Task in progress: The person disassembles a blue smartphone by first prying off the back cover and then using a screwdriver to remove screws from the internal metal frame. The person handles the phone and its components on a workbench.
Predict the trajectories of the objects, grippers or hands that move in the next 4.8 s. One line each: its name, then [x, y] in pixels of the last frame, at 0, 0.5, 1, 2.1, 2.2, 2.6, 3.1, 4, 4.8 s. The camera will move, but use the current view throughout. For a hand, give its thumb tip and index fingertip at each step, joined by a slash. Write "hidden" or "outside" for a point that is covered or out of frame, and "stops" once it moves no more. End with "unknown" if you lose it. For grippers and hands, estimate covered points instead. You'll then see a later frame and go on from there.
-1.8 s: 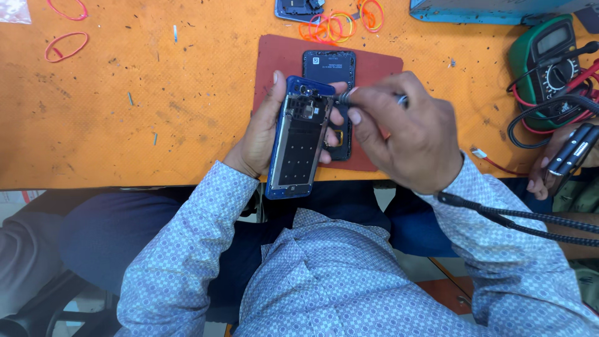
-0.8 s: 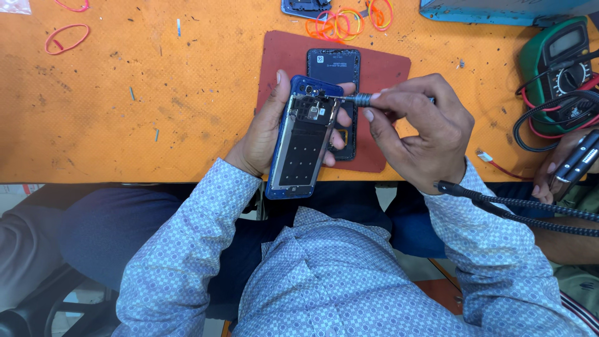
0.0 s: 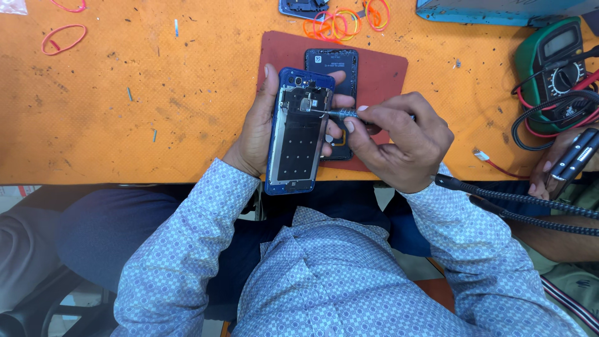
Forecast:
precision screwdriver: [360, 114] [360, 114] [356, 107] [355, 111] [354, 111] [371, 106] [367, 91] [337, 75] [347, 71]
left hand: [263, 66]/[342, 73] [262, 66]/[342, 72] [266, 69]/[336, 73] [266, 66]/[338, 71] [265, 66]/[338, 71] [261, 65]/[336, 68] [264, 66]/[341, 78] [271, 67]/[337, 112] [270, 70]/[337, 94]
right hand: [353, 116]/[367, 110] [346, 119]/[359, 111] [343, 122]/[354, 110] [352, 122]/[348, 100] [352, 122]/[350, 99] [371, 111]/[377, 107] [365, 90]/[380, 84] [335, 90]/[337, 76] [340, 94]/[341, 69]

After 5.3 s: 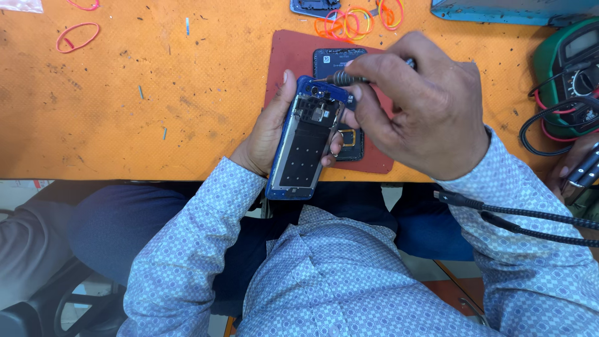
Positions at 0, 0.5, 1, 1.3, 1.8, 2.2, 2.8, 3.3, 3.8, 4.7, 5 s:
precision screwdriver: [361, 75] [390, 83] [379, 86] [365, 83] [356, 79] [365, 74] [367, 79] [383, 81] [373, 90] [359, 88] [367, 84]
left hand: [283, 71]/[351, 97] [272, 68]/[342, 67] [270, 67]/[347, 72] [272, 66]/[347, 75] [278, 70]/[345, 105] [278, 68]/[346, 85] [278, 71]/[346, 85] [275, 68]/[345, 67] [271, 66]/[350, 75] [278, 68]/[351, 94] [276, 67]/[349, 98]
right hand: [360, 89]/[357, 67] [389, 91]/[391, 85] [373, 85]/[387, 80] [356, 89]/[367, 79] [352, 100]/[370, 76] [359, 94]/[353, 79] [365, 94]/[359, 72] [385, 90]/[385, 87] [365, 87]/[379, 79] [357, 111]/[355, 91] [349, 108]/[354, 87]

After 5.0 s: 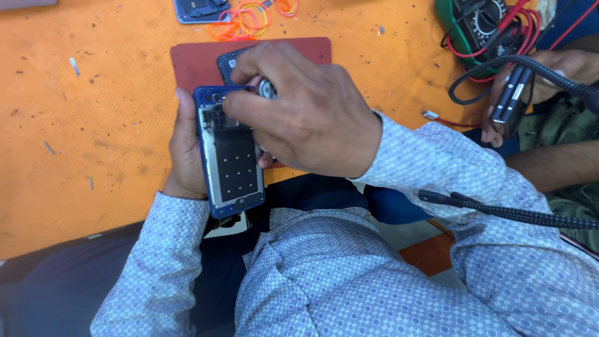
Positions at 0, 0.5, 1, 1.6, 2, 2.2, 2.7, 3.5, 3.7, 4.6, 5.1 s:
precision screwdriver: [255, 91] [258, 80] [258, 88] [287, 78] [235, 96] [232, 98] [233, 100] [232, 94] [226, 100] [238, 96] [238, 97]
left hand: [172, 93]/[258, 105] [168, 88]/[255, 112] [176, 90]/[260, 104] [160, 91]/[252, 78] [159, 91]/[246, 76] [160, 90]/[247, 73] [159, 93]/[248, 76] [173, 93]/[249, 107] [178, 94]/[248, 97] [177, 94]/[250, 106] [175, 94]/[255, 115]
right hand: [247, 119]/[241, 97] [261, 104]/[244, 84] [258, 105]/[250, 81] [281, 84]/[283, 73] [230, 108]/[231, 92] [230, 113]/[226, 98] [232, 116]/[227, 100] [226, 118]/[224, 101] [230, 128]/[207, 109] [243, 117]/[215, 100] [239, 116]/[230, 102]

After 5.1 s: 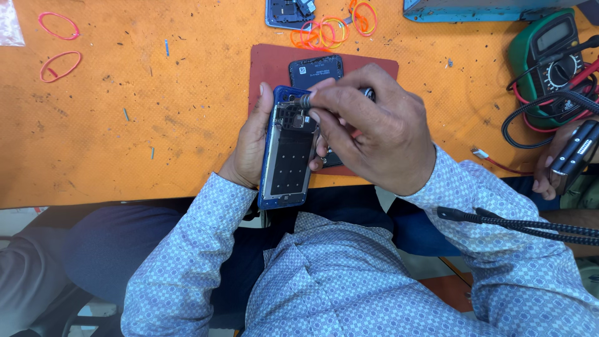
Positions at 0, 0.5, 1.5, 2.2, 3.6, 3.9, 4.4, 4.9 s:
precision screwdriver: [324, 98] [370, 95] [364, 98] [329, 105] [416, 91] [360, 116] [351, 119] [344, 114]
left hand: [256, 83]/[323, 117] [242, 83]/[327, 85] [245, 81]/[328, 85] [250, 83]/[325, 100] [227, 89]/[316, 109] [229, 89]/[316, 106] stops
right hand: [318, 116]/[317, 101] [365, 95]/[372, 89] [363, 94]/[373, 89] [317, 112]/[318, 103] [401, 87]/[419, 72] [352, 127]/[383, 102] [338, 129]/[363, 114] [346, 116]/[345, 106]

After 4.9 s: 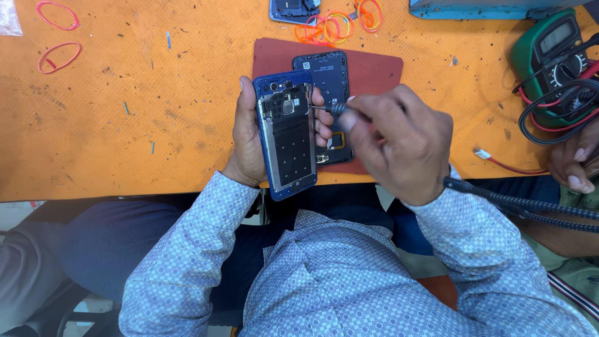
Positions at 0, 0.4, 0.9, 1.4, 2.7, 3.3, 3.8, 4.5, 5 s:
blue smartphone with exposed internals: [286, 135] [286, 136] [288, 136] [272, 126] [289, 153] stops
precision screwdriver: [352, 111] [356, 109] [389, 96] [362, 182] [392, 114] [358, 119] [356, 122] [357, 111] [357, 110]
left hand: [235, 81]/[320, 99] [235, 81]/[320, 101] [233, 80]/[324, 90] [172, 107]/[285, 71] [264, 91]/[329, 107] [262, 88]/[326, 103] stops
right hand: [354, 113]/[353, 103] [351, 115]/[361, 101] [406, 91]/[408, 84] [344, 160]/[336, 159] [387, 118]/[418, 102] [345, 126]/[369, 120] [349, 131]/[361, 129] [350, 123]/[354, 113] [362, 118]/[358, 101]

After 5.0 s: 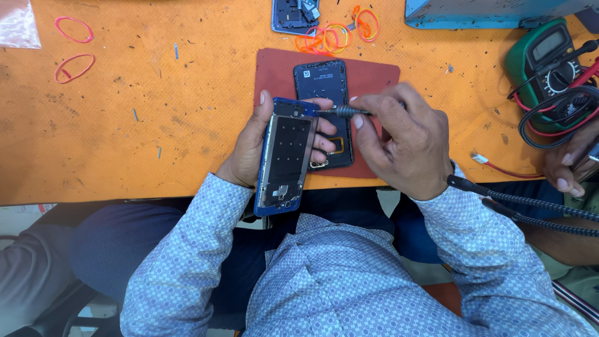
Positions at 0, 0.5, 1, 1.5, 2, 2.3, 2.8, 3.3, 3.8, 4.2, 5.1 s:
precision screwdriver: [357, 111] [362, 111] [360, 110] [367, 109] [357, 110] [357, 105] [352, 112] [354, 109] [357, 109] [370, 105] [332, 108]
left hand: [260, 88]/[330, 102] [260, 89]/[330, 104] [260, 87]/[329, 104] [257, 85]/[328, 96] [258, 85]/[331, 96] [255, 82]/[330, 94] [261, 83]/[331, 97] [260, 85]/[331, 98] [261, 85]/[330, 97] [255, 84]/[324, 88] [262, 85]/[333, 96]
right hand: [362, 119]/[358, 102] [363, 119]/[360, 97] [357, 121]/[362, 109] [362, 111]/[371, 106] [350, 113]/[361, 105] [346, 117]/[362, 103] [346, 126]/[348, 110] [355, 117]/[348, 98] [350, 120]/[351, 100] [367, 114]/[367, 105] [326, 117]/[337, 104]

